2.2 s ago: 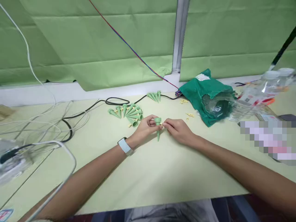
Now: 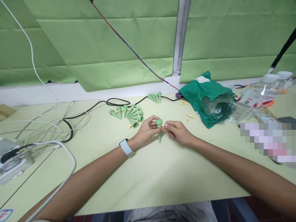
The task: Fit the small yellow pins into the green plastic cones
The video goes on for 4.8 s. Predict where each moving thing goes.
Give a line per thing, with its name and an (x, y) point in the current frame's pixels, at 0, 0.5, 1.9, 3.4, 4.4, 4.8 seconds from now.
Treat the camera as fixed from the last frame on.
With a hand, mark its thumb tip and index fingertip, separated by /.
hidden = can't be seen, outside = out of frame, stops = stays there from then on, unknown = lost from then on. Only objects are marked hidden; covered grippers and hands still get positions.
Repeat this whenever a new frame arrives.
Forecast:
green plastic cone: (160, 128) (161, 126) (163, 132) (123, 128) (122, 132) (124, 127)
small yellow pin: (163, 126) (164, 124) (164, 126) (117, 130) hidden hidden
left hand: (166, 129)/(161, 123) (164, 126)/(162, 121) (162, 128)/(162, 126) (123, 131)/(120, 128) (121, 137)/(124, 129) (125, 131)/(124, 126)
right hand: (164, 124)/(169, 132) (164, 121)/(167, 129) (162, 129)/(165, 126) (162, 133)/(161, 135) stops

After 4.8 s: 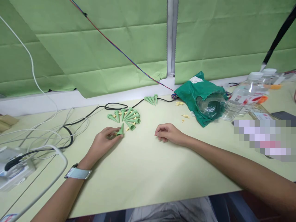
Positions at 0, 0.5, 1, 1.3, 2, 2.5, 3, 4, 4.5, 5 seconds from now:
green plastic cone: (148, 99) (148, 99) (148, 99) (148, 99) (152, 98) (153, 113) (155, 132) (151, 129) (147, 126) (148, 127)
yellow cross-shaped valve pin: hidden hidden hidden hidden hidden hidden hidden (173, 109) (154, 121) (154, 123)
left hand: (123, 135)/(122, 129) (125, 132)/(123, 127) (132, 127)/(132, 119) (145, 106)/(147, 99) (148, 98)/(147, 96) (152, 110)/(151, 108) (156, 132)/(159, 125) (154, 129)/(154, 123) (149, 124)/(150, 118) (150, 125)/(150, 119)
right hand: (156, 135)/(157, 137) (156, 135)/(157, 137) (157, 135)/(157, 137) (156, 135)/(157, 136) (157, 134)/(156, 134) (179, 105)/(177, 104) (181, 105)/(179, 104) (173, 109)/(172, 108) (155, 123)/(155, 121) (154, 124)/(157, 123)

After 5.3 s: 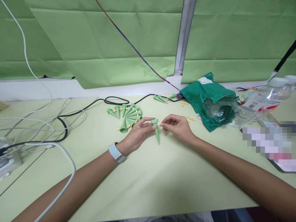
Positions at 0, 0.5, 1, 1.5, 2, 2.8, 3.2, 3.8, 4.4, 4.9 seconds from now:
yellow cross-shaped valve pin: (160, 125) (160, 124) (160, 126) (160, 129) (160, 131) (160, 128) (158, 124) (157, 125) (158, 126) (159, 129)
small yellow pin: (189, 122) (189, 122) (189, 122) (189, 122) (189, 122) (189, 122) (189, 122) (184, 125) (174, 130) (167, 132)
left hand: (156, 127)/(155, 120) (156, 127)/(154, 120) (158, 129)/(155, 123) (158, 131)/(155, 124) (159, 132)/(156, 125) (158, 130)/(158, 122) (156, 126)/(155, 123) (158, 128)/(156, 123) (159, 130)/(157, 124) (162, 133)/(159, 126)
right hand: (159, 126)/(162, 124) (161, 126)/(160, 125) (160, 127)/(161, 127) (159, 129)/(162, 131) (159, 130)/(161, 131) (159, 130)/(160, 131) (193, 119)/(190, 120) (190, 125)/(185, 126) (175, 131)/(176, 133) (167, 132)/(169, 133)

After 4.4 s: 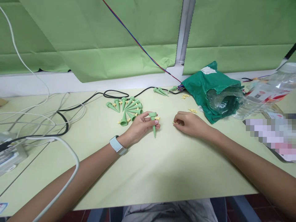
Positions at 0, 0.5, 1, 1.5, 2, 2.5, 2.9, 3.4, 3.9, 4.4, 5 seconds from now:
green plastic cone: (154, 122) (154, 123) (156, 124) (156, 125) (157, 125) (157, 126) stops
yellow cross-shaped valve pin: (158, 118) (159, 121) (160, 123) (161, 122) (162, 122) (162, 122) stops
small yellow pin: (174, 123) (167, 124) (165, 123) (164, 124) (166, 122) (166, 123) (165, 125) stops
left hand: (159, 122)/(157, 117) (162, 125)/(159, 119) (165, 128)/(161, 121) (166, 128)/(161, 124) (163, 126)/(162, 123) (164, 127)/(164, 123) (163, 127)/(164, 123) (165, 129)/(165, 127) stops
right hand: (176, 124)/(176, 125) (167, 124)/(169, 125) (165, 126)/(166, 122) (167, 125)/(164, 126) (166, 124)/(166, 121) (166, 123)/(165, 124) (167, 125)/(164, 127) (166, 125)/(167, 131) (167, 126)/(167, 130) (167, 124)/(172, 132) (165, 128)/(168, 132)

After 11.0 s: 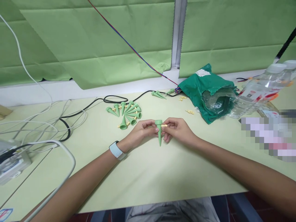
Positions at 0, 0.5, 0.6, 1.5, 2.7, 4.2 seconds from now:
green plastic cone: (159, 129) (159, 136) (161, 138) (115, 124) stops
yellow cross-shaped valve pin: (163, 126) (161, 130) (161, 131) (110, 122) hidden hidden
green plastic cone: (171, 92) (171, 92) (171, 92) (171, 92) (170, 92) (163, 98)
left hand: (160, 130)/(159, 131) (157, 130)/(158, 127) (156, 135)/(157, 132) (114, 125)/(110, 129) (115, 125)/(110, 130) (146, 119)/(146, 116)
right hand: (159, 129)/(163, 128) (161, 134)/(161, 133) (160, 135)/(161, 134) (163, 130)/(161, 132) (169, 101)/(167, 94) (166, 105)/(164, 106)

